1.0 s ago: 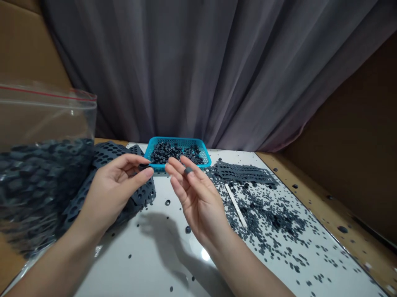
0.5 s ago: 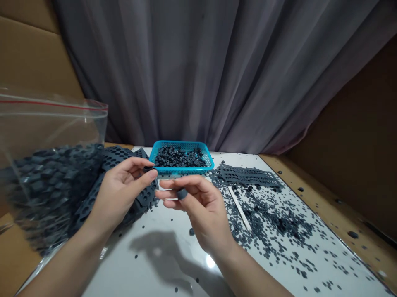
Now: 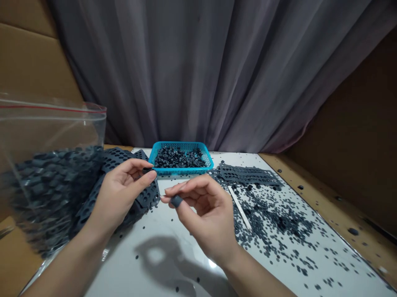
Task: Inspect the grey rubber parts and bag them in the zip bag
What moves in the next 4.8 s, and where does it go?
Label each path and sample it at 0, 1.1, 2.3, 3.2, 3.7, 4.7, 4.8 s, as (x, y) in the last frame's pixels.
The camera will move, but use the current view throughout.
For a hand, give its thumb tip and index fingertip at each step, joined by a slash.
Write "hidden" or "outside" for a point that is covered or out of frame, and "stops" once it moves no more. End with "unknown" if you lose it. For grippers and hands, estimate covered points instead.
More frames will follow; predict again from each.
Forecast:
small grey rubber cap: (147, 170) (166, 186) (165, 197) (165, 194) (166, 193) hidden hidden
small grey rubber cap: (176, 200) (171, 193) (204, 178) (184, 188) (187, 193) hidden hidden
left hand: (153, 173)/(149, 167) (170, 194)/(170, 180) (164, 199)/(161, 182) (162, 201)/(165, 191) (161, 204)/(163, 201) (56, 101)/(58, 100) (36, 86)/(24, 98)
right hand: (175, 203)/(182, 194) (177, 187)/(170, 178) (200, 176)/(200, 182) (180, 188)/(179, 190) (189, 187)/(182, 191) (203, 176)/(194, 168) (214, 167)/(204, 162)

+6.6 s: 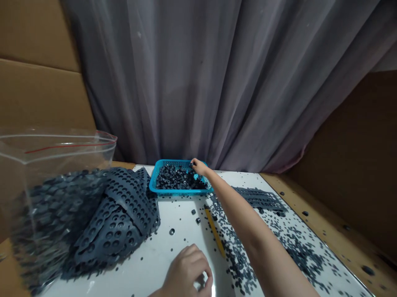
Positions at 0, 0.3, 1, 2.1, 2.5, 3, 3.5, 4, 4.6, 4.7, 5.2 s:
handful of grey rubber parts: (193, 165) (192, 160) (179, 183) (187, 184) (191, 185) (195, 186) (191, 204) (192, 210) (188, 208) (188, 209) (184, 214)
left hand: (210, 277)/(211, 283) (191, 206)/(192, 202) (177, 173)/(180, 171) (176, 174)/(179, 168) (177, 175)/(182, 166) (175, 173)/(183, 159) (179, 187)/(182, 178) (179, 204)/(179, 183) (174, 206)/(172, 188) (172, 205)/(172, 188) (168, 198)/(172, 196)
right hand: (188, 164)/(189, 162) (190, 157)/(189, 155) (186, 175)/(183, 181) (200, 178)/(197, 174) (206, 178)/(205, 176) (216, 178)/(211, 169) (202, 194)/(198, 187) (203, 203)/(201, 188) (186, 211)/(195, 202) (189, 210)/(196, 201) (199, 210)/(195, 212)

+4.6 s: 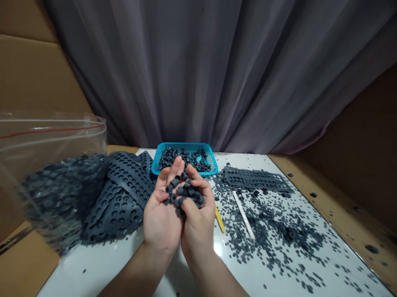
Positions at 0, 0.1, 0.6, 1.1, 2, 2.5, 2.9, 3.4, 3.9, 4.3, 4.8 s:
handful of grey rubber parts: (184, 194) (184, 195) (180, 200) (182, 200) (187, 198) (188, 198) (186, 198) (186, 199) (187, 198) (185, 203) (187, 195)
left hand: (170, 192)/(166, 174) (167, 191)/(166, 174) (163, 183)/(166, 182) (160, 181)/(169, 171) (159, 180)/(171, 164) (163, 181)/(171, 163) (157, 185)/(168, 159) (158, 189)/(167, 158) (165, 186)/(174, 160) (179, 179)/(177, 157) (182, 176)/(192, 174)
right hand: (182, 197)/(191, 188) (185, 196)/(193, 187) (197, 195)/(191, 198) (202, 191)/(201, 196) (219, 186)/(203, 172) (223, 188)/(205, 169) (226, 189)/(206, 164) (222, 193)/(207, 162) (223, 189)/(209, 163) (184, 184)/(176, 178) (185, 183)/(183, 183)

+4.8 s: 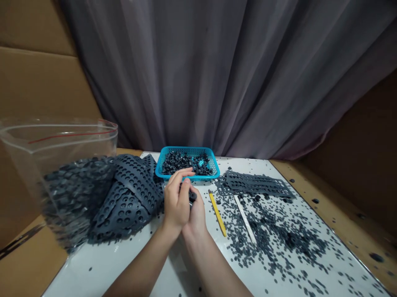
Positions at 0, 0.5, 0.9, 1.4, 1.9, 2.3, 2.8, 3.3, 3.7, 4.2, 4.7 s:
handful of grey rubber parts: (191, 196) (190, 195) (192, 195) (154, 175) (104, 150) (56, 125) hidden hidden hidden hidden hidden
left hand: (187, 178)/(196, 176) (170, 178)/(181, 172) (160, 184)/(174, 173) (198, 183)/(204, 180) (160, 171)/(168, 163) (145, 167)/(154, 162) (157, 170)/(161, 169) (203, 201)/(206, 212) (201, 196)/(205, 206) (192, 181)/(193, 184) (188, 179)/(189, 179)
right hand: (189, 185)/(187, 185) (195, 182)/(194, 182) (194, 183)/(195, 182) unknown

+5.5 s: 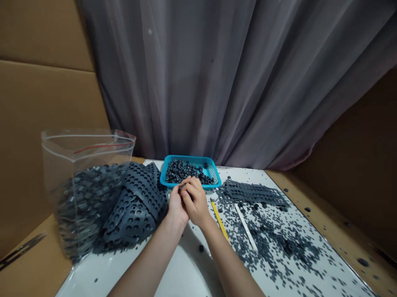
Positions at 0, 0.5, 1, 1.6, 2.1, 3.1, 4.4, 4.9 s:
handful of grey rubber parts: (181, 191) (190, 196) (194, 198) (195, 203) stops
left hand: (184, 184)/(189, 176) (186, 185)/(189, 174) (184, 185)/(189, 174) (184, 186)/(192, 173) (182, 187)/(190, 174) (182, 188)/(189, 174) (180, 187)/(187, 173) (175, 189)/(184, 173)
right hand: (184, 190)/(180, 197) (195, 187)/(194, 194) (214, 186)/(203, 179) (206, 198)/(211, 176) (214, 196)/(213, 177) (217, 193)/(209, 179) (224, 190)/(215, 180) (218, 189)/(204, 179)

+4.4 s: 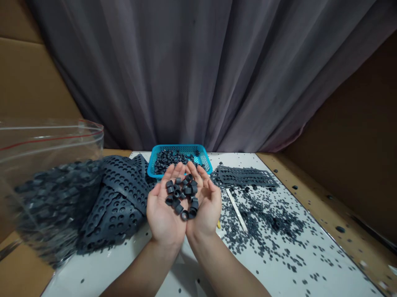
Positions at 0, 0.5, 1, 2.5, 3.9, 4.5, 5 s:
left hand: (162, 181)/(170, 165) (153, 185)/(164, 165) (150, 186)/(163, 165) (164, 183)/(172, 167) (180, 184)/(184, 175) (169, 186)/(177, 173) (188, 186)/(186, 179)
right hand: (211, 179)/(201, 169) (205, 178)/(190, 169) (202, 178)/(192, 170) (213, 181)/(200, 168) (215, 176)/(200, 163) (218, 176)/(203, 162) (222, 176)/(204, 162)

